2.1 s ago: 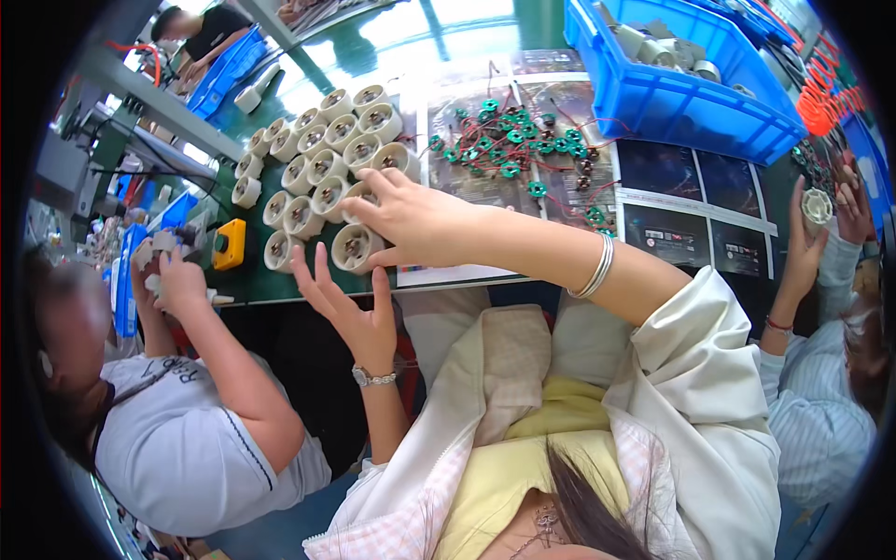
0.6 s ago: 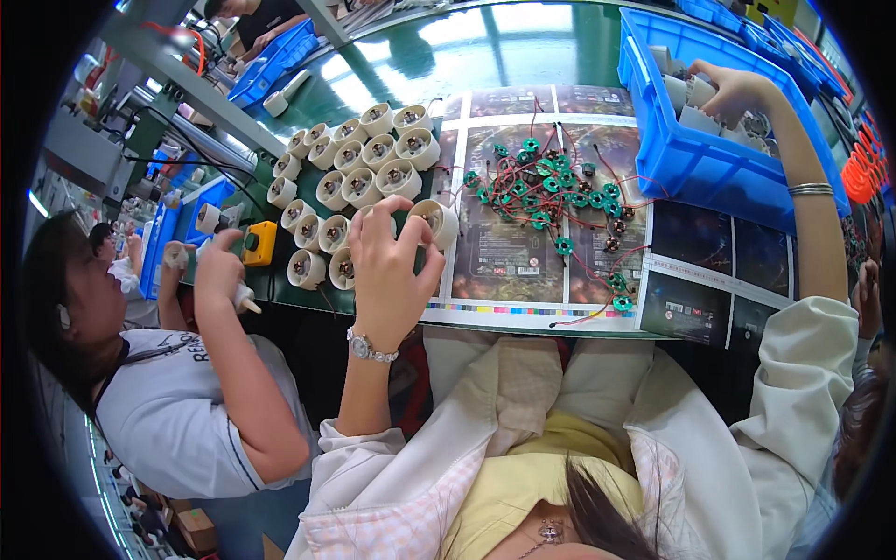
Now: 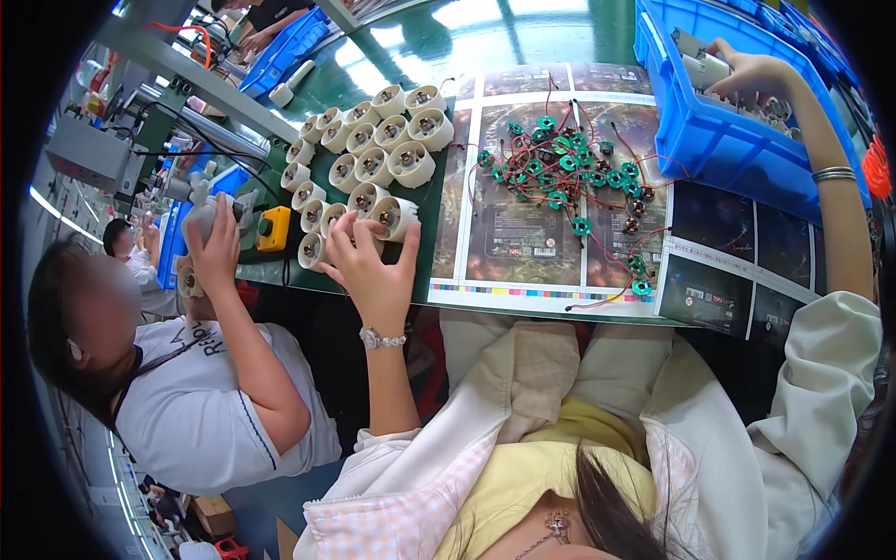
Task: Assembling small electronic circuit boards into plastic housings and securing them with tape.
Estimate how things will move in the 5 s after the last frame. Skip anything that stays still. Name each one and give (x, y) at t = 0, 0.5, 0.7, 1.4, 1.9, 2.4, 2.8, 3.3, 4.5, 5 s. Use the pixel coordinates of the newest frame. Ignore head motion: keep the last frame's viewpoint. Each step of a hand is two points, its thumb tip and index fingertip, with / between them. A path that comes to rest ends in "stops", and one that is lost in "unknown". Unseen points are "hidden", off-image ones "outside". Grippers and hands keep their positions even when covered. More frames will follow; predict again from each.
white housing with fitted circuit board: (393, 218) (370, 219) (364, 222) (371, 219) stops
bunch of white plastic housings: (707, 70) (713, 75) (704, 73) (700, 72) (707, 72) (704, 61) (656, 84) (563, 135) (604, 151) (604, 151)
left hand: (411, 231)/(384, 236) (385, 225)/(361, 229) (390, 232)/(364, 229) (464, 221)/(442, 196) (459, 219)/(441, 197) (452, 218)/(432, 193) (448, 217)/(436, 192) (542, 37)/(535, 32) (611, 70)/(595, 54) (599, 73)/(584, 55)
right hand: (713, 96)/(703, 51) (730, 107)/(700, 59) (721, 111)/(689, 59) (705, 100)/(676, 57) (707, 92)/(678, 61) (713, 90)/(685, 47) (717, 78)/(667, 38) (608, 167)/(548, 115) (756, 82)/(780, 84) (738, 95)/(752, 73)

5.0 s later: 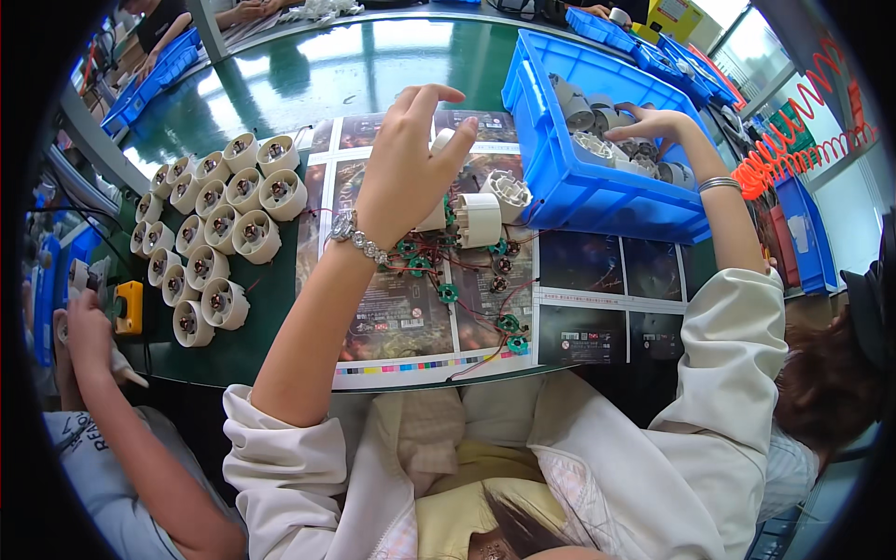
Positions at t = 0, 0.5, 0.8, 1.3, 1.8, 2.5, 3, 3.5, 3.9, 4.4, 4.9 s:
bunch of white plastic housings: hidden hidden hidden hidden hidden (645, 143) (662, 81) (349, 120) (348, 179) (367, 168) (391, 162)
left hand: (469, 126)/(454, 104) (470, 128)/(455, 108) (462, 111)/(452, 99) (452, 112)/(447, 105) (444, 109)/(440, 103) (391, 75)/(397, 68) (368, 61)/(367, 59) (295, 71)/(338, 82) (360, 92)/(365, 126) (389, 104)/(382, 102) (398, 104)/(395, 95)
right hand: (602, 133)/(618, 109) (595, 132)/(611, 111) (613, 136)/(620, 116) (627, 136)/(629, 116) (619, 133)/(628, 121) (626, 137)/(630, 126) (670, 72)/(649, 62) (327, 136)/(312, 107) (351, 205)/(346, 167) (566, 41)/(585, 21) (525, 116)/(548, 103)

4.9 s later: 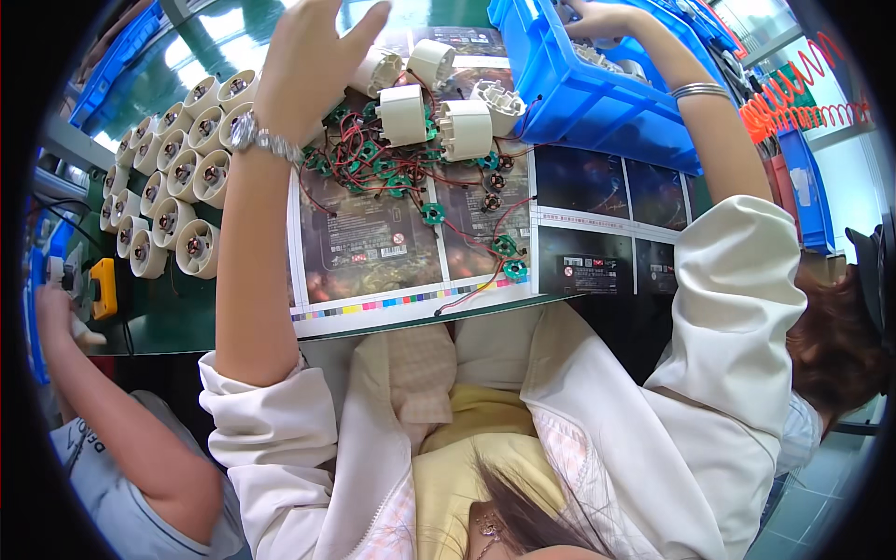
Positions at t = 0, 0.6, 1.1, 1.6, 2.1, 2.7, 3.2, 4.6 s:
round white plastic housing: hidden hidden hidden hidden hidden (420, 55) (371, 163) (337, 197)
green circuit board with wires: (514, 270) (514, 270) (514, 270) (514, 270) (514, 270) (514, 270) (514, 270) (506, 249)
left hand: (371, 17)/(368, 10) (586, 289)/(608, 260) (599, 288)/(615, 258) (593, 290)/(630, 267) (590, 278)/(624, 255) (509, 24)/outside (379, 211)/(280, 119) (374, 223)/(320, 167)
right hand: (516, 34)/(540, 25) (581, 58)/(546, 43) (532, 46)/outside (521, 36)/(521, 16) (527, 29)/(521, 11) (384, 63)/(396, 25) (321, 182)/(266, 97) (512, 253)/(519, 233)

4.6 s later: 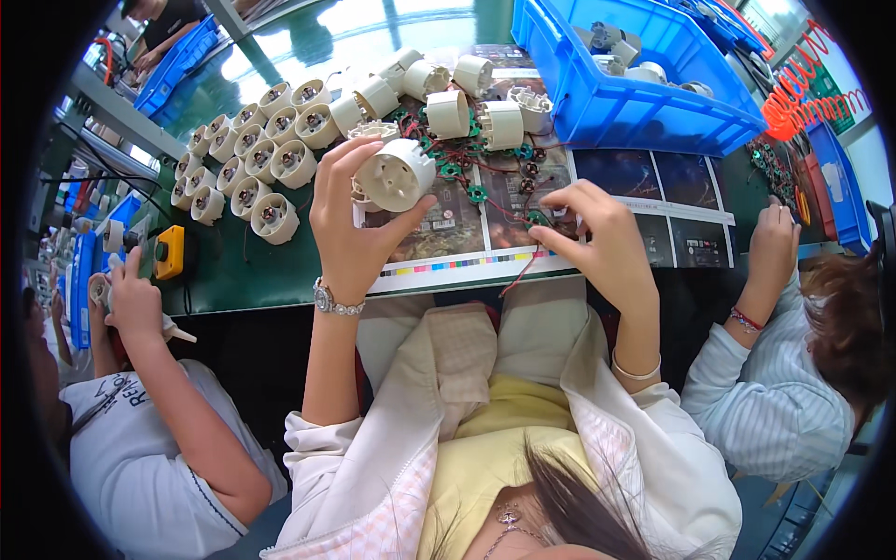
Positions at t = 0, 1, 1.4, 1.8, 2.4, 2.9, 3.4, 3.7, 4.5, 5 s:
round white plastic housing: (396, 175) (536, 375) (501, 356) (490, 319) (508, 321) (505, 328) (505, 332) (511, 321) (507, 334) (525, 341)
green circuit board with wires: (539, 224) (565, 332) (577, 336) (591, 339) (613, 346) (603, 334) (569, 336) (550, 337) (533, 325) hidden
left hand: (426, 200)/(383, 149) (535, 407)/(541, 339) (504, 414)/(509, 338) (506, 361)/(491, 291) (519, 365)/(517, 286) (506, 358)/(516, 301) (492, 360)/(506, 286) (512, 356)/(516, 293) (495, 364)/(503, 309) (559, 362)/(532, 305)
right hand: (547, 231)/(552, 214) (551, 355)/(556, 330) (548, 349)/(539, 348) (575, 314)/(570, 318) (562, 347)/(567, 338) (553, 334)/(556, 325) (538, 349)/(541, 345) (524, 345)/(527, 341) (524, 345)/(516, 318) (512, 341)/(504, 322)

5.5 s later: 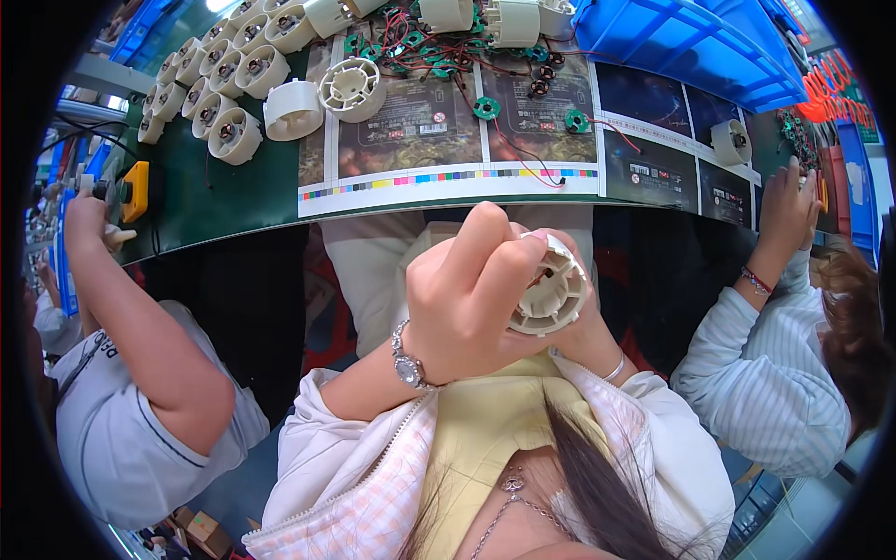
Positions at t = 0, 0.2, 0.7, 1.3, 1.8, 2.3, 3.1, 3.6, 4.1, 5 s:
round white plastic housing: (543, 284) (535, 229) (283, 187) (193, 168) (193, 168) (193, 168) hidden hidden hidden hidden
round white plastic housing: (293, 111) (293, 111) (293, 111) (300, 105) (420, 244) (425, 271) (447, 243) (455, 237) (487, 232) (489, 272)
green circuit board with wires: hidden hidden (274, 187) (186, 167) (186, 167) (186, 167) hidden hidden hidden hidden
green circuit board with wires: (486, 108) (486, 108) (486, 108) hidden hidden (579, 236) hidden hidden (541, 265) (518, 269)
left hand: (568, 291)/(560, 234) (537, 283)/(511, 179) (310, 209)/(263, 173) (303, 127)/(294, 77) (463, 286)/(437, 189) (477, 318)/(470, 204) (479, 267)/(426, 210) (492, 250)/(420, 214) (470, 244)/(485, 210) (482, 307)/(485, 250)
right hand: (521, 282)/(519, 253) (538, 254)/(543, 225) (525, 164)/(502, 127) (508, 193)/(495, 186) (512, 222)/(492, 227) (519, 234)/(513, 238) (513, 273)/(512, 282) (513, 267)/(513, 279) (495, 266)/(508, 250) (511, 286)/(504, 257)

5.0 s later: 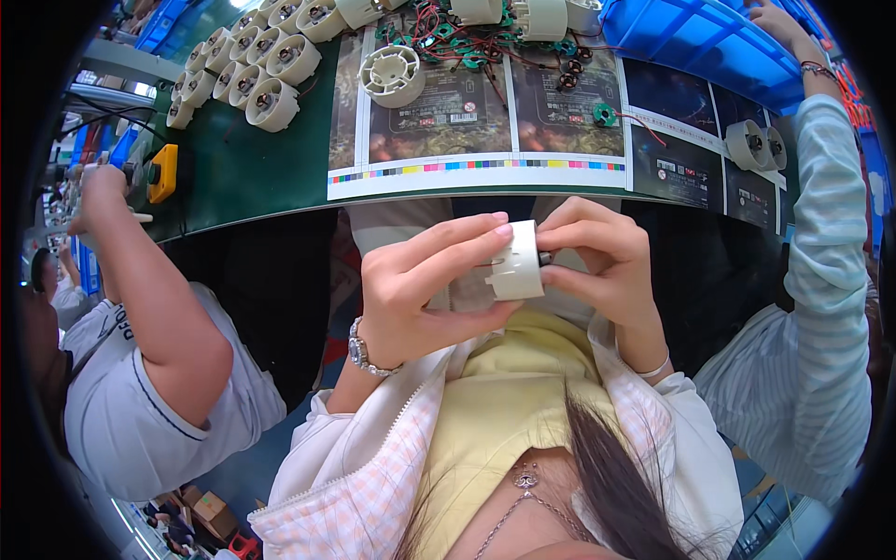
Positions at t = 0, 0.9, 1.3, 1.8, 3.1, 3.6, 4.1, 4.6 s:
round white plastic housing: (515, 260) (593, 202) (429, 169) (220, 133) (220, 133) hidden hidden hidden
round white plastic housing: (392, 76) (392, 76) (392, 76) (392, 76) (392, 76) (392, 89) (471, 261) (462, 274)
green circuit board with wires: (545, 259) (464, 195) (428, 169) (213, 133) (213, 133) hidden hidden hidden
green circuit board with wires: (603, 115) (603, 115) (603, 115) (603, 115) (604, 116) (545, 231) (557, 280) hidden
pair of white housings with circuit boards: (756, 146) (756, 146) (756, 146) (760, 179) (266, 144) stops
left hand: (506, 297)/(512, 237) (568, 277)/(583, 206) (454, 205)/(438, 146) (265, 174)/(204, 158) (356, 215)/(306, 176) (406, 124)/(385, 79) (509, 297)/(483, 210) (511, 336)/(501, 231)
right hand: (536, 277)/(530, 247) (604, 236)/(611, 210) (710, 161)/(751, 135) (717, 160)/(758, 142) (639, 171)/(651, 149) (566, 229)/(564, 209) (551, 263)/(549, 262) (542, 256)/(534, 247)

